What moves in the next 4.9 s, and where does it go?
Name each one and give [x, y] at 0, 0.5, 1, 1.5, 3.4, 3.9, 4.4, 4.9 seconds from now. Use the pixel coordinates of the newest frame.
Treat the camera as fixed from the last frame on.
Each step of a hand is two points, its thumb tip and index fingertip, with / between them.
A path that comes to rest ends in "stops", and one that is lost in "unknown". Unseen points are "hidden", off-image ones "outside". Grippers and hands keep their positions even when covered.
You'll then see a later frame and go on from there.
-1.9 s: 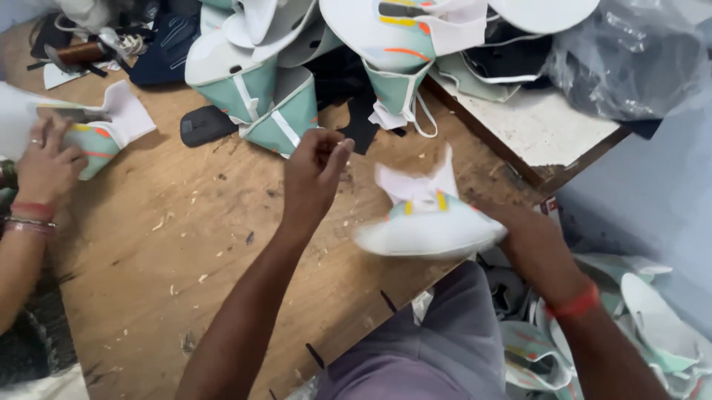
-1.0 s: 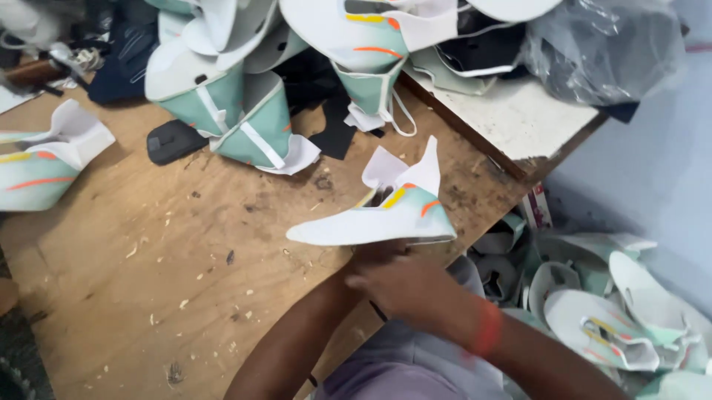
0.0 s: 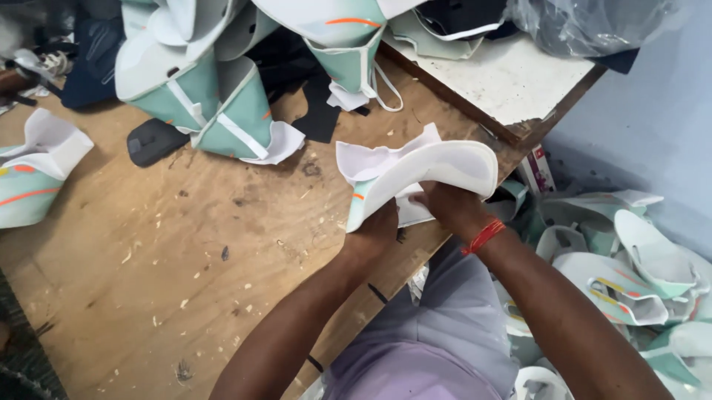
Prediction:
white and mint shoe upper: [414, 176] [385, 197] [415, 133] [428, 153] [388, 149] [392, 191] [417, 169] [411, 150]
left hand: [392, 210]/[391, 184] [408, 212]/[397, 190] [409, 210]/[400, 184] [418, 215]/[410, 195] [383, 165]/[388, 151] [389, 218]/[390, 199] [414, 174]/[415, 151] [411, 167]/[412, 154]
right hand: [410, 199]/[415, 172] [386, 181]/[384, 173] [391, 178]/[397, 169] [407, 189]/[409, 184] [430, 210]/[411, 176] [416, 212]/[404, 186] [435, 197]/[425, 175] [428, 195]/[423, 166]

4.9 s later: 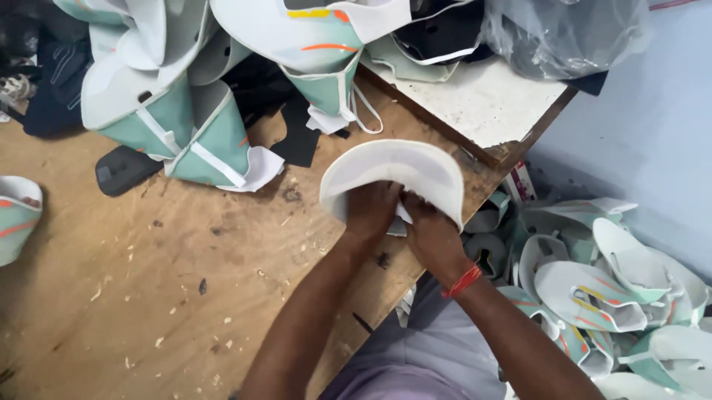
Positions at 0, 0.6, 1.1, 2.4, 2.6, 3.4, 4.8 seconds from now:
white and mint shoe upper: [392, 178] [388, 172] [403, 234] [338, 218] [338, 217] [327, 214] [346, 218]
left hand: [392, 194]/[393, 181] [389, 209]/[390, 197] [381, 231]/[378, 227] [358, 204]/[361, 194] [358, 211]/[359, 202] [345, 207]/[350, 188] [374, 221]/[378, 196]
right hand: [410, 222]/[404, 194] [408, 226]/[406, 196] [422, 230]/[406, 203] [369, 242]/[374, 215] [373, 226]/[370, 205] [384, 226]/[378, 213] [398, 226]/[386, 205]

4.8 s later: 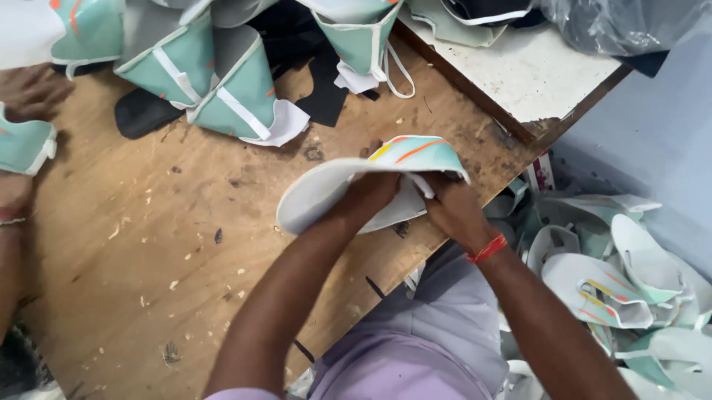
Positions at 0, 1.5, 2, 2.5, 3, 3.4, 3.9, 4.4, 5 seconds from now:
white and mint shoe upper: [373, 181] [442, 196] [440, 180] [444, 187] [450, 197] [445, 207] [427, 206] [448, 202] [671, 331]
white and mint shoe upper: [347, 8] [347, 8] [347, 8] [347, 8] [347, 8] [347, 8] [347, 8] [347, 8] outside
left hand: [401, 187]/[408, 162] [409, 207]/[403, 166] [397, 203]/[396, 160] [404, 184]/[408, 171] [412, 223]/[415, 194] [408, 238]/[403, 198] [409, 266]/[397, 246] [399, 181]/[407, 154] outside
right hand: [426, 194]/[416, 171] [405, 254]/[403, 245] [408, 181]/[401, 165] [407, 176]/[414, 156] [428, 193]/[419, 170] [423, 248]/[406, 225] [394, 216]/[389, 195] [374, 265]/[370, 256] [379, 259]/[374, 248]

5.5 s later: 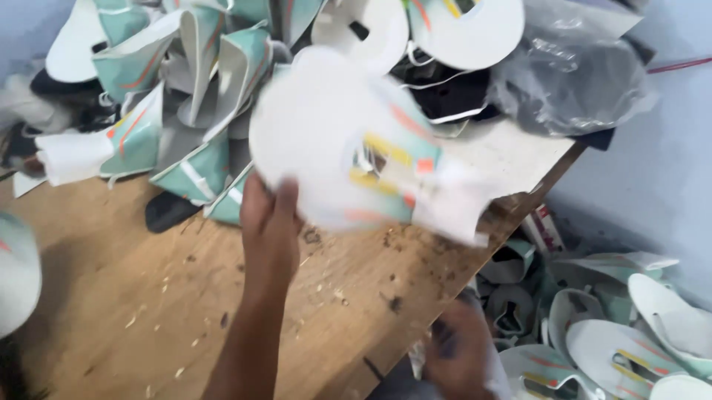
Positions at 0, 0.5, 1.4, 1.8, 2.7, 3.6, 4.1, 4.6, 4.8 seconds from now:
white and mint shoe upper: [356, 156] [344, 343] [332, 322] [366, 322] [377, 304] [297, 250] [365, 256] [385, 261] [386, 251]
left hand: [288, 179]/[286, 164] [349, 391]/[355, 355] [348, 322]/[358, 308] [373, 361]/[383, 332] [387, 330]/[392, 312] [357, 272]/[361, 255] [370, 284]/[364, 264] [384, 285]/[378, 261] [397, 290]/[391, 262]
right hand: [421, 329]/[439, 311] [407, 347]/[409, 336] [469, 321]/[468, 299] [450, 361]/[446, 298] [414, 319]/[406, 273] [435, 329]/[432, 319] [382, 258]/[381, 246] [398, 270]/[402, 257] [392, 263]/[394, 258]

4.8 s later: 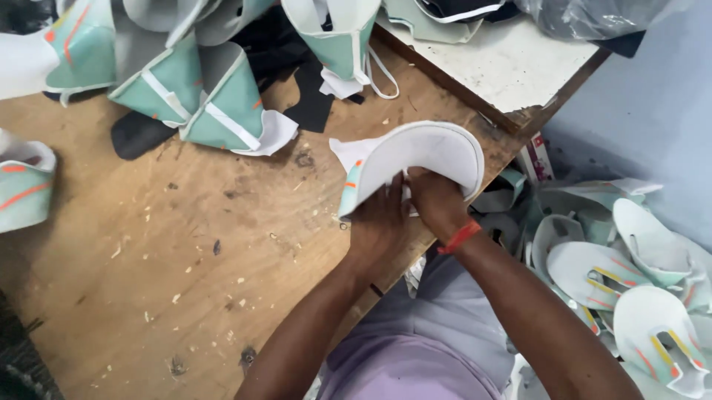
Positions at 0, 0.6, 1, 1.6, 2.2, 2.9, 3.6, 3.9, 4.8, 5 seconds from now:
white and mint shoe upper: [409, 164] [422, 138] [422, 166] [406, 186] [443, 177] [400, 180] [427, 141] [412, 201] [398, 176] [352, 196]
left hand: [407, 214]/[402, 185] [403, 207]/[391, 180] [405, 208]/[398, 188] [411, 205]/[406, 177] [412, 200]/[418, 187] [399, 187]/[398, 179] [399, 188]/[399, 168] [398, 188]/[401, 169] [381, 179]/[384, 162] [366, 178]/[369, 170]
right hand: [402, 186]/[404, 182] [387, 166]/[384, 146] [404, 183]/[398, 174] [412, 177]/[388, 171] [408, 214]/[400, 183] [417, 199]/[405, 177] [420, 197]/[413, 166] [411, 201]/[397, 173] [384, 224]/[386, 185] [382, 227]/[376, 183]

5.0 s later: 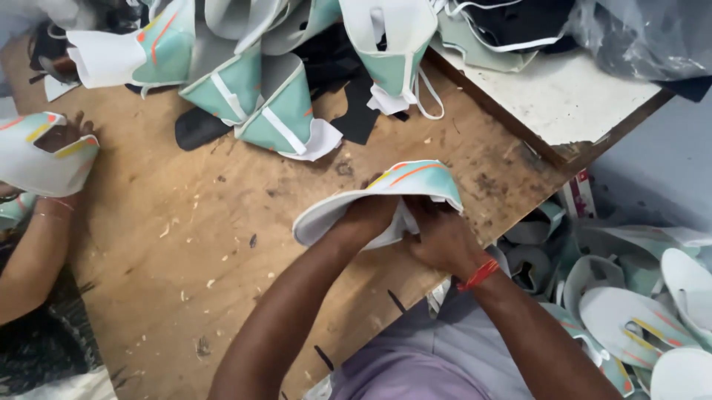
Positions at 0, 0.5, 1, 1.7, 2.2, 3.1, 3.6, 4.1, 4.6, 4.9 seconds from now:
white and mint shoe upper: [384, 200] [382, 207] [396, 206] [400, 196] [398, 202] [455, 211] [453, 206] [466, 213] [467, 220] [472, 201]
left hand: [399, 184]/[403, 178] [398, 198]/[401, 187] [419, 200]/[430, 188] [404, 226]/[412, 190] [434, 260]/[437, 222] [421, 230]/[422, 197] [409, 196]/[417, 186] [418, 218]/[426, 199] [434, 263]/[428, 209] [433, 278]/[437, 231]
right hand: [409, 234]/[408, 191] [423, 222]/[421, 207] [424, 212]/[419, 193] [417, 242]/[425, 203] [416, 239]/[410, 220] [432, 206]/[423, 187] [405, 203]/[416, 175] [433, 200]/[426, 181] [445, 271]/[427, 255] [448, 211]/[441, 189]

